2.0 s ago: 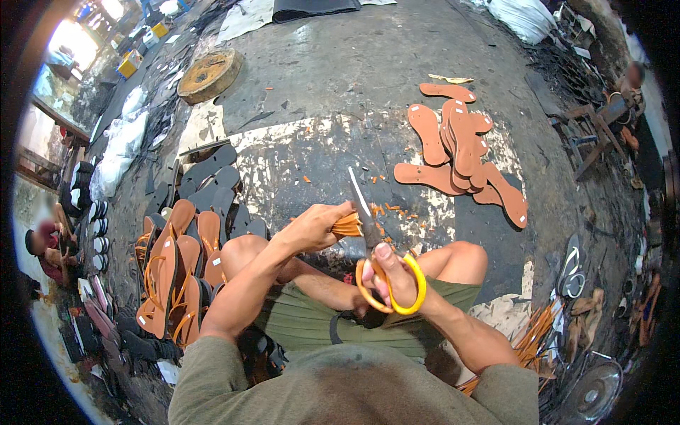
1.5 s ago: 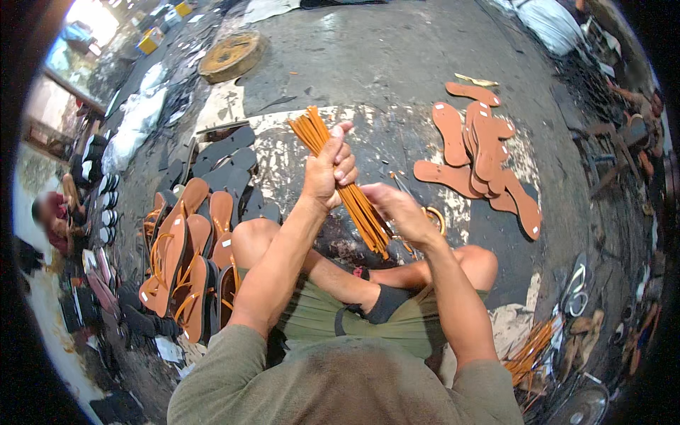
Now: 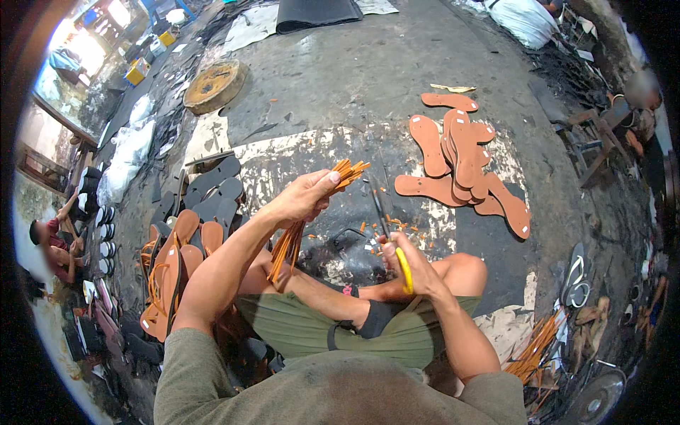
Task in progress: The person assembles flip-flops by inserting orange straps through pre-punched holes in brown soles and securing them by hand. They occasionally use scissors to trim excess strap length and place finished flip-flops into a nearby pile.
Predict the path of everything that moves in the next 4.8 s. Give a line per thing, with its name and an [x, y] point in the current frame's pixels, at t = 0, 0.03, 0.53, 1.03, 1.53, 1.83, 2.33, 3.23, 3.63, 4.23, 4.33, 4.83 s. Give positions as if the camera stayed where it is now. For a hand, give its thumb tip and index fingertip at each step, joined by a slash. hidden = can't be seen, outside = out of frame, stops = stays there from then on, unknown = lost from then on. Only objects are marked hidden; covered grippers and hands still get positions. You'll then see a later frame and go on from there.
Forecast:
yellow-handled scissors: [390, 239] [389, 240] [380, 231] [381, 238] [385, 237] [386, 237] [389, 242] [415, 223] stops
bundle of orange straps: [308, 207] [309, 208] [314, 216] [313, 212] [317, 209] [329, 207] [336, 208] [333, 204] [367, 216] stops
brown flip-flop sole: [464, 149] [464, 149] [464, 149] [464, 149] [464, 149] [464, 149] [464, 149] [464, 149] [467, 145] [284, 312] stops
left hand: [338, 172]/[342, 192] [341, 172]/[344, 192] [355, 191]/[353, 207] [357, 196]/[355, 213] [364, 197]/[359, 214] [368, 201]/[358, 220] [375, 203]/[358, 221] [352, 166]/[353, 175] [319, 160]/[298, 148] [243, 267]/[224, 240] [266, 245]/[258, 224] [261, 235]/[258, 223]
right hand: [382, 244]/[382, 237] [381, 244]/[380, 236] [368, 237]/[372, 225] [371, 238]/[383, 254] [375, 238]/[381, 249] [376, 241]/[383, 257] [380, 241]/[386, 260] [412, 224]/[425, 228] [459, 165]/[473, 153] [357, 212]/[360, 208] [330, 229]/[330, 225] [381, 182]/[384, 179]

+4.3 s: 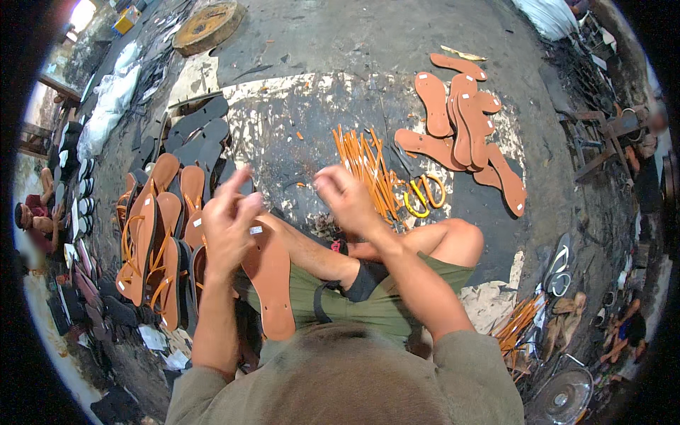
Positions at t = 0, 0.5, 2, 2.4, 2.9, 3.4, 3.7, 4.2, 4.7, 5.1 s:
brown flip-flop sole: [270, 276] [270, 276] [275, 256] [292, 226] [308, 210] [269, 199] [318, 205] [292, 254] [297, 213] [296, 202]
orange strap: hidden [281, 205] [374, 380] [347, 350] [298, 286] [241, 189] [262, 252] [288, 312] [331, 266] [307, 253]
left hand: [252, 198]/[243, 174] [247, 186]/[244, 172] [264, 240]/[262, 218] [295, 227]/[295, 202] [326, 219]/[321, 174] [295, 173]/[300, 158] [328, 201]/[319, 175] [305, 202]/[323, 176] [304, 196]/[306, 178] [313, 207]/[313, 190]
right hand: [322, 183]/[322, 179] [378, 138]/[381, 135] [340, 336]/[339, 325] [317, 237]/[323, 227] [343, 206]/[344, 193] [368, 203]/[338, 210] [380, 178]/[362, 182] [343, 245]/[345, 240] [372, 181]/[387, 165] [333, 206]/[343, 203]

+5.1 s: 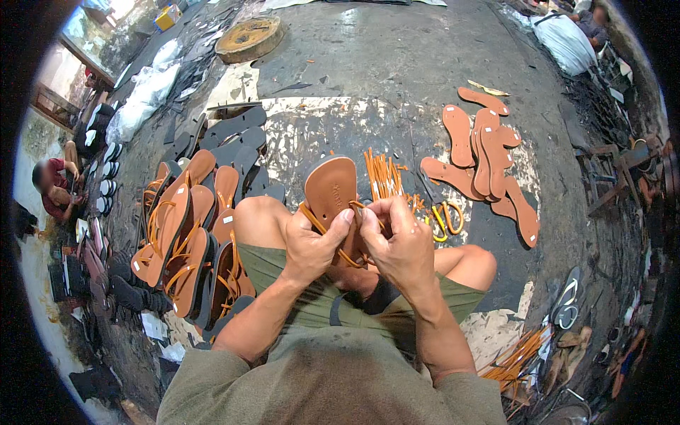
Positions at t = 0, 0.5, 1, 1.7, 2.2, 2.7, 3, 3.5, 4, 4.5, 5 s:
brown flip-flop sole: [336, 204] [347, 208] [354, 195] [364, 200] [174, 257] stops
brown flip-flop sole: [495, 161] [495, 161] [495, 161] [495, 161] [500, 160] [285, 241] [286, 288] [286, 288] [286, 288] [296, 286] [331, 238]
orange strap: [340, 250] [323, 231] [342, 217] [361, 214] [185, 264] stops
orange strap: hidden hidden hidden hidden hidden hidden [377, 216] [361, 214] [380, 222] [422, 294] [364, 243]
left hand: [346, 214]/[348, 199] [354, 225]/[345, 201] [364, 230]/[343, 177] [348, 223]/[341, 190] [129, 215]/[120, 186] [264, 226]/[248, 189] [318, 206]/[313, 178] [347, 205]/[353, 196] [359, 207]/[361, 197] [296, 262]/[286, 222] [318, 232]/[320, 211]
right hand: [365, 214]/[374, 213] [363, 217]/[371, 212] [356, 225]/[363, 220] [360, 223]/[367, 217] [486, 177]/[500, 169] [396, 187]/[403, 185] [379, 193]/[379, 188] [382, 215]/[380, 195] [372, 224]/[369, 207] [419, 381]/[430, 373] [368, 261]/[371, 252]

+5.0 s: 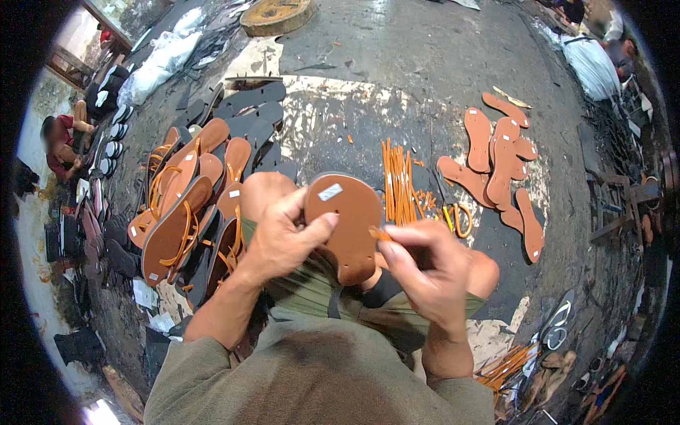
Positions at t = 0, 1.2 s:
brown flip-flop sole: [346, 225] [372, 200]
orange strap: [380, 235] [381, 208]
left hand: [332, 217]/[336, 196] [349, 198]/[356, 182]
right hand: [382, 255]/[387, 246] [381, 219]/[389, 207]

